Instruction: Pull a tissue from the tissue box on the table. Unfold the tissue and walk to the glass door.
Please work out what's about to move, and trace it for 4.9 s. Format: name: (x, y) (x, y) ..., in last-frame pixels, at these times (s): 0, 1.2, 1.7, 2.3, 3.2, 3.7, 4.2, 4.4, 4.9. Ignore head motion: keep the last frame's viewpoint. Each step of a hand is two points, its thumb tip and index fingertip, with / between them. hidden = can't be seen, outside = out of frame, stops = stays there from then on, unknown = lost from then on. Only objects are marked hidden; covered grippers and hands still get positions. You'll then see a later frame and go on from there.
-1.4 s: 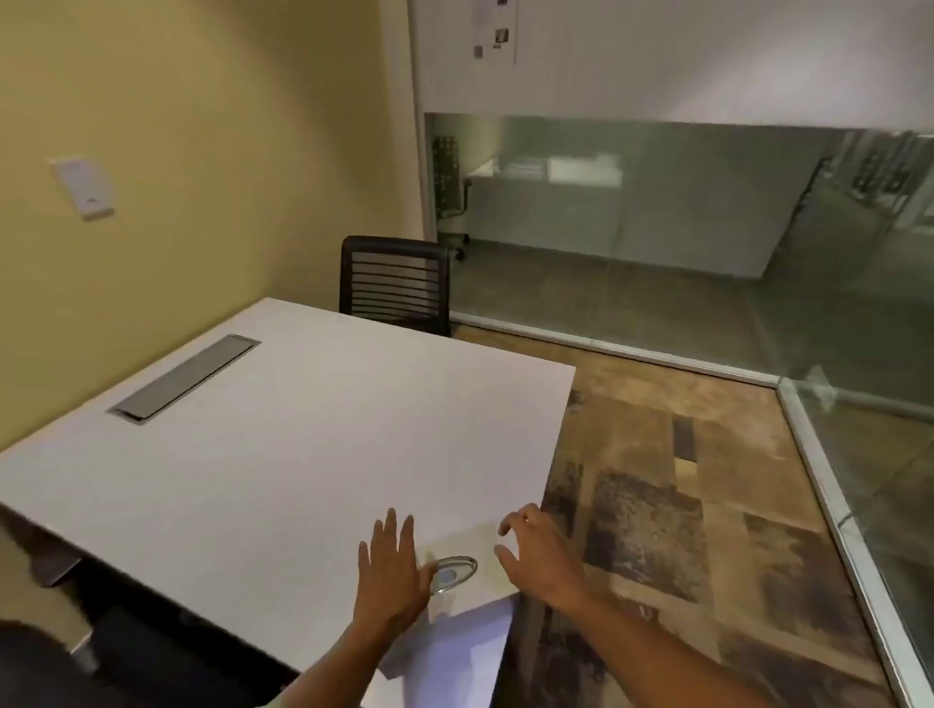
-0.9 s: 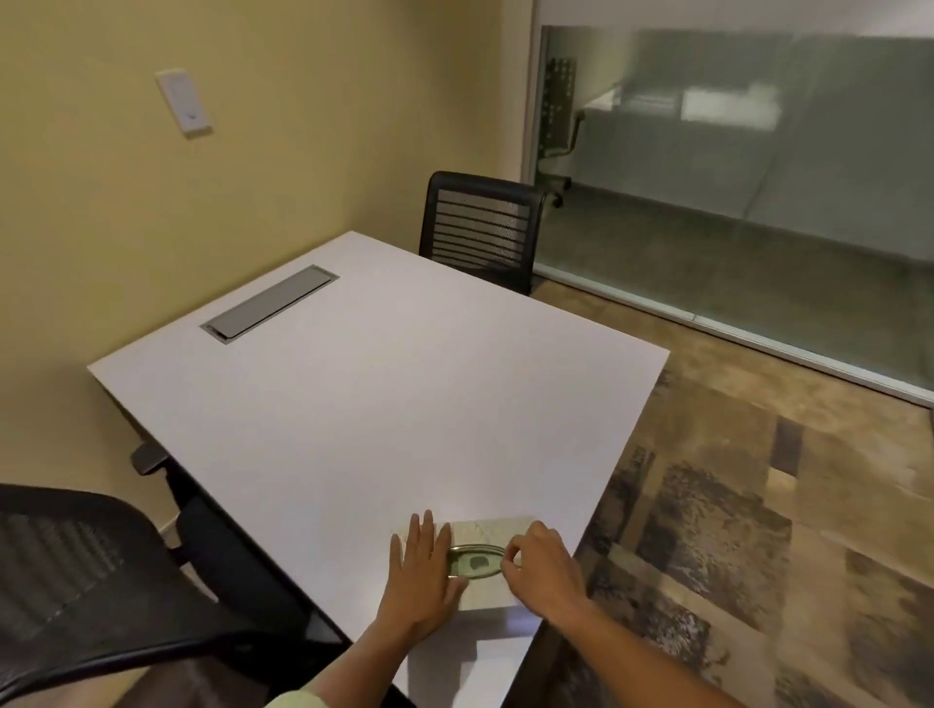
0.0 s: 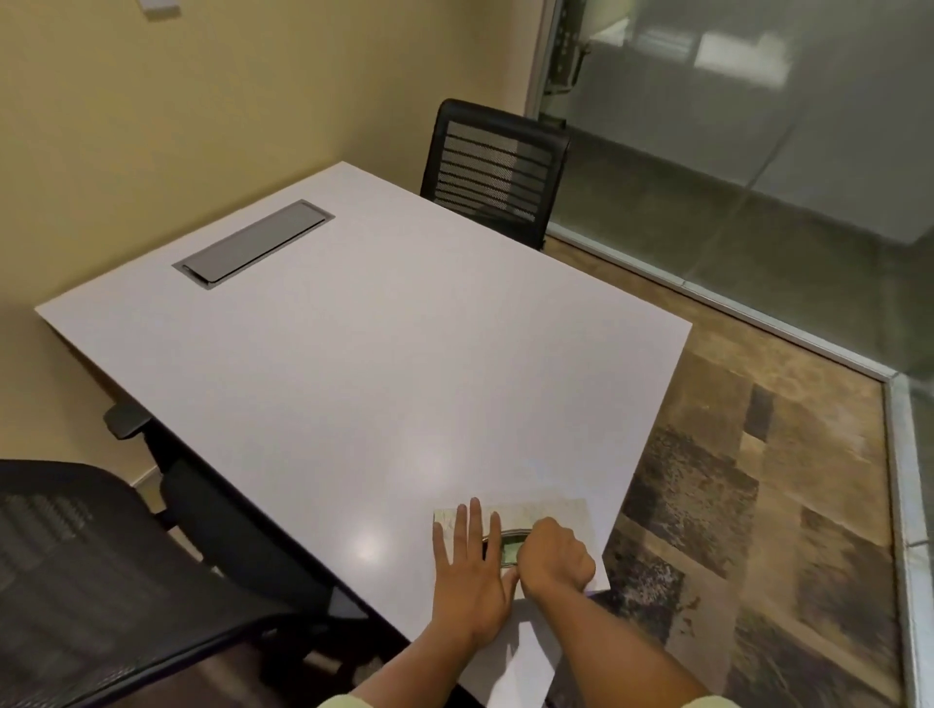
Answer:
white tissue: hidden (528, 545) (545, 531) (602, 538) outside outside outside outside outside
left hand: (511, 578)/(484, 551) (509, 546)/(476, 514) (512, 548)/(480, 502) (611, 562)/(604, 537) outside outside outside outside outside
right hand: (538, 537)/(535, 541) (533, 538)/(526, 556) (567, 510)/(558, 521) (651, 521)/(632, 526) outside outside outside outside outside

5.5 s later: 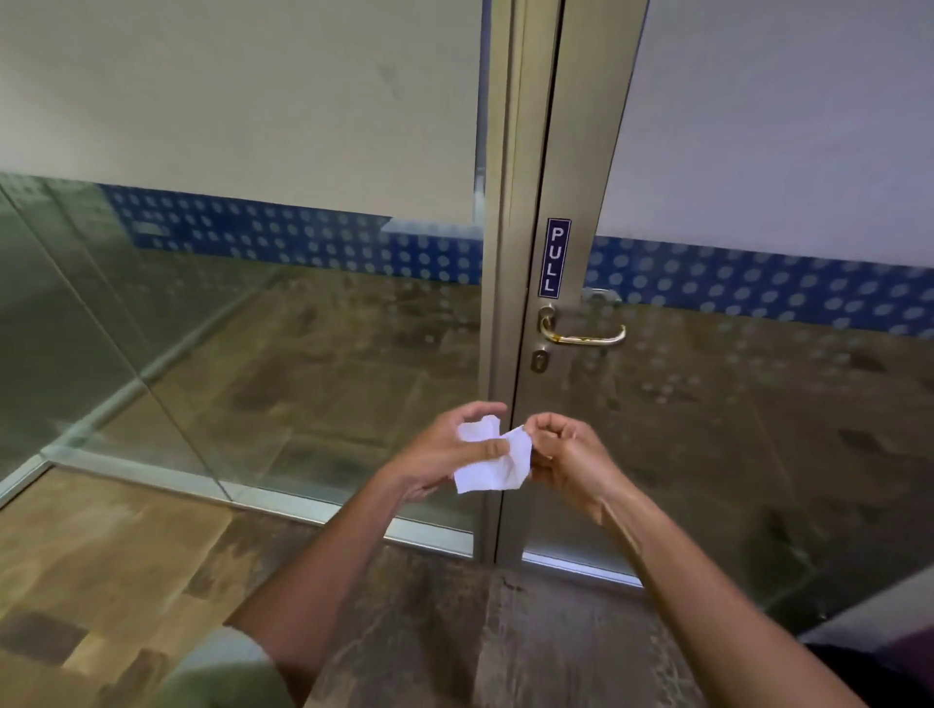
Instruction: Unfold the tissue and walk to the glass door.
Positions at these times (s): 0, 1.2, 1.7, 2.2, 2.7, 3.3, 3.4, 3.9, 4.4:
white tissue: (493, 457) (565, 369) (578, 369) (543, 368) (549, 380) (564, 340) (567, 344) (567, 344) (564, 357)
left hand: (508, 443)/(506, 412) (531, 337)/(540, 342) (541, 326)/(556, 339) (537, 323)/(523, 322) (501, 381)/(505, 363) (507, 314)/(493, 310) (508, 315)/(494, 313) (521, 330)/(526, 328) (539, 323)/(537, 334)
right hand: (527, 439)/(524, 439) (601, 353)/(595, 349) (621, 330)/(613, 339) (590, 359)/(586, 359) (601, 355)/(624, 338) (633, 344)/(665, 318) (639, 341)/(665, 317) (615, 337)/(620, 315) (597, 365)/(596, 370)

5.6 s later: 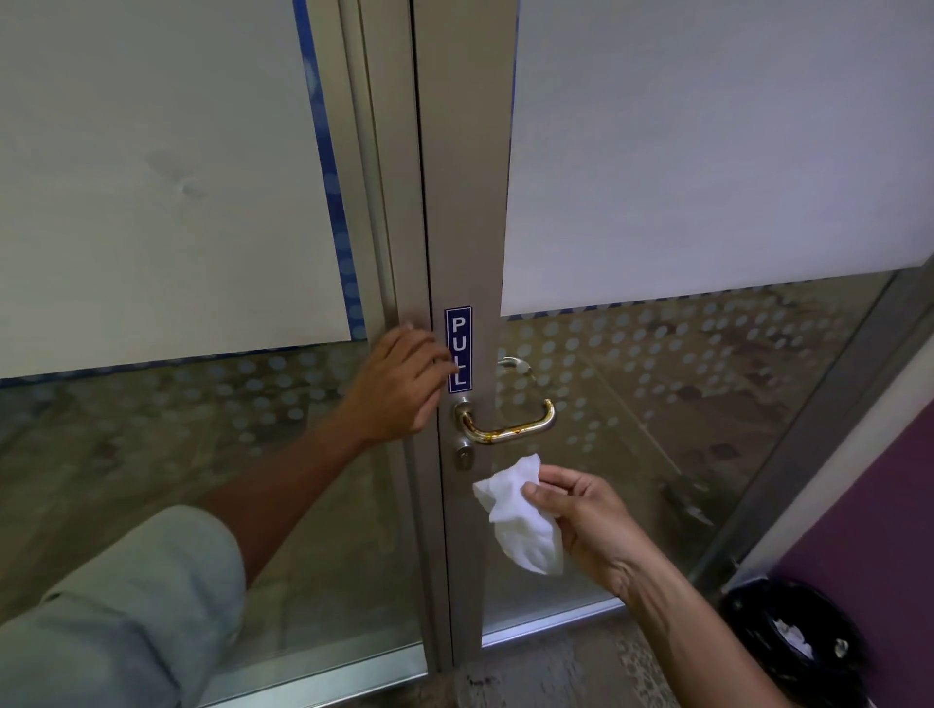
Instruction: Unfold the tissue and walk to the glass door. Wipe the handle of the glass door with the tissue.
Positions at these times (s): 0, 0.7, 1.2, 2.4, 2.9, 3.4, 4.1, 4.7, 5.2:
white tissue: (520, 514) (521, 473) (527, 436) (472, 405) (474, 419) (490, 449) (537, 446) (533, 419) (578, 428)
left hand: (440, 384)/(444, 359) (449, 361)/(458, 302) stops
right hand: (523, 491)/(510, 481) (533, 466)/(522, 436) (525, 426)/(526, 406) (467, 433)/(479, 435) (474, 446)/(484, 427) (502, 446)/(509, 439) (522, 429)/(539, 423) (576, 417)/(541, 404) (593, 415)/(587, 428)

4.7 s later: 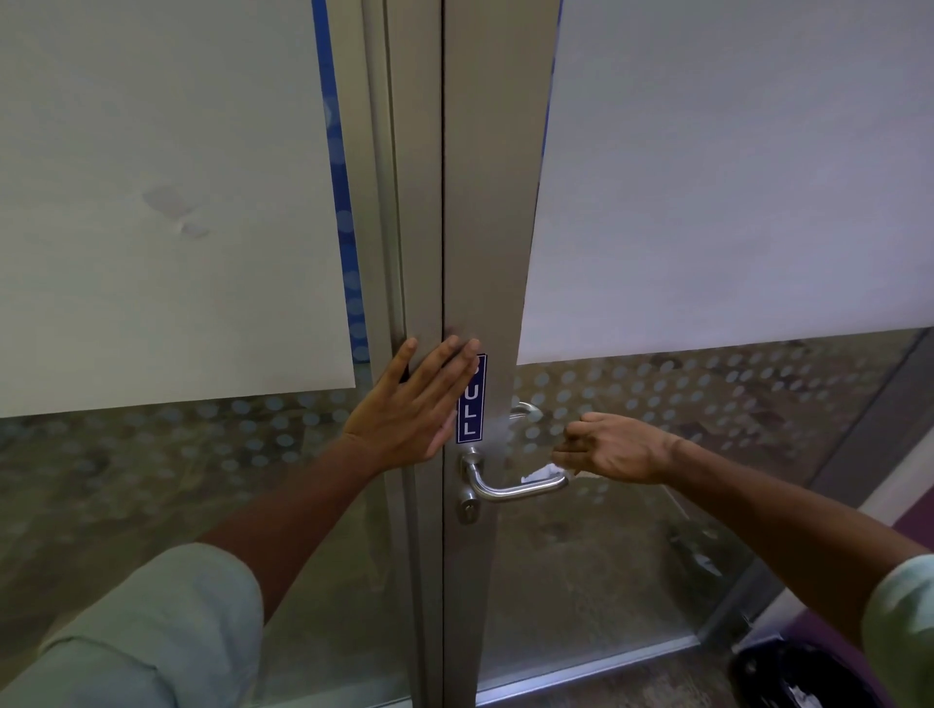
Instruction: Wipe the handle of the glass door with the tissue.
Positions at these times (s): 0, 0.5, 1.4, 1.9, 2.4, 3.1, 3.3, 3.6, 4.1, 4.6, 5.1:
white tissue: (546, 473) (594, 484) (473, 504) (462, 487) (468, 484) (555, 483) (552, 469) (553, 457) (560, 465) (563, 461) (568, 502)
right hand: (592, 473)/(555, 458) (610, 471)/(604, 485) (482, 510)/(482, 501) (469, 502)/(475, 491) (475, 503)/(475, 488) (553, 494)/(550, 479) (557, 484)/(556, 464) (555, 473)/(559, 450) (581, 476)/(557, 455) (588, 484)/(564, 455) (595, 516)/(565, 491)

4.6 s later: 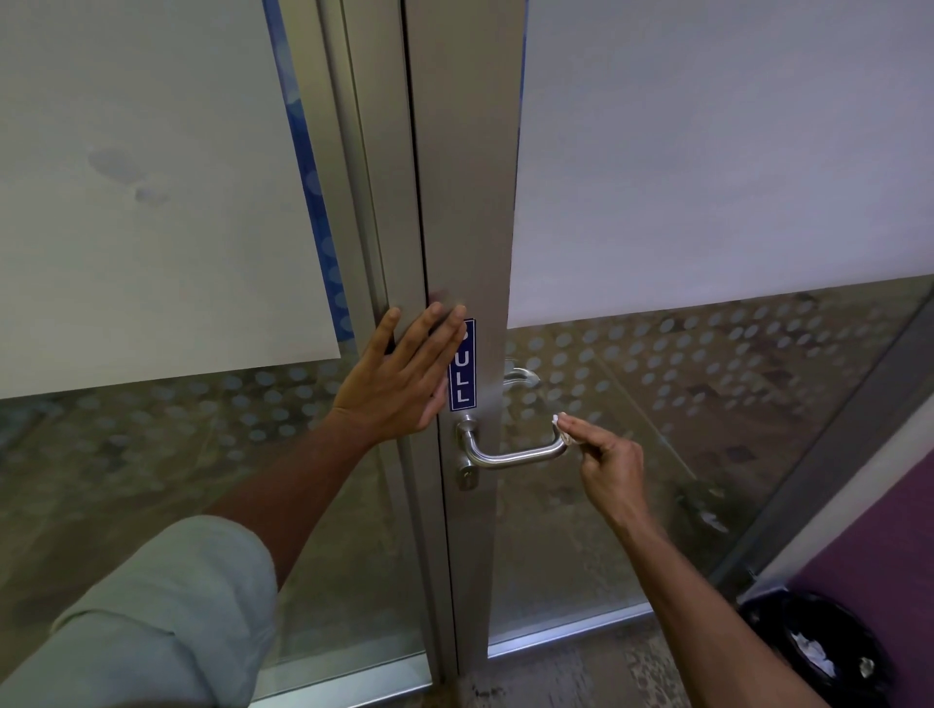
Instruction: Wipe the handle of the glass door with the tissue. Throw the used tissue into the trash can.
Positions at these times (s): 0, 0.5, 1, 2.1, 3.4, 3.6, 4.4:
white tissue: (560, 425) (565, 465) (574, 545) (465, 457) (670, 538) (707, 549) outside
left hand: (445, 372)/(456, 315) (447, 374)/(455, 316) (447, 375)/(457, 316) (447, 375)/(458, 316) (466, 398)/(465, 328) (513, 431)/(519, 360) (801, 563)/(794, 502)
right hand: (586, 447)/(561, 419) (592, 478)/(562, 455) (573, 537)/(573, 515) (460, 470)/(466, 453) (658, 562)/(661, 525) (698, 562)/(696, 541) outside/(906, 625)

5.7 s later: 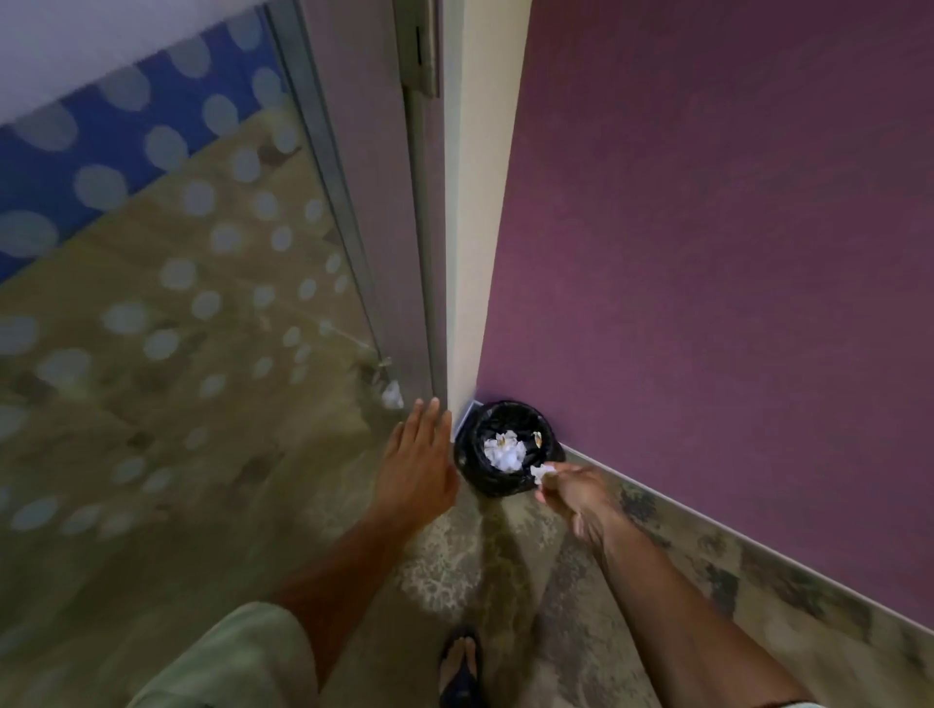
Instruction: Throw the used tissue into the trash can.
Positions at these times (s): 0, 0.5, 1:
white tissue: (541, 473) (540, 444) (533, 418)
left hand: (453, 459)/(444, 405) (473, 427)/(466, 386) (465, 427)/(461, 385)
right hand: (541, 483)/(538, 471) (533, 438)/(548, 446) (528, 416)/(539, 425)

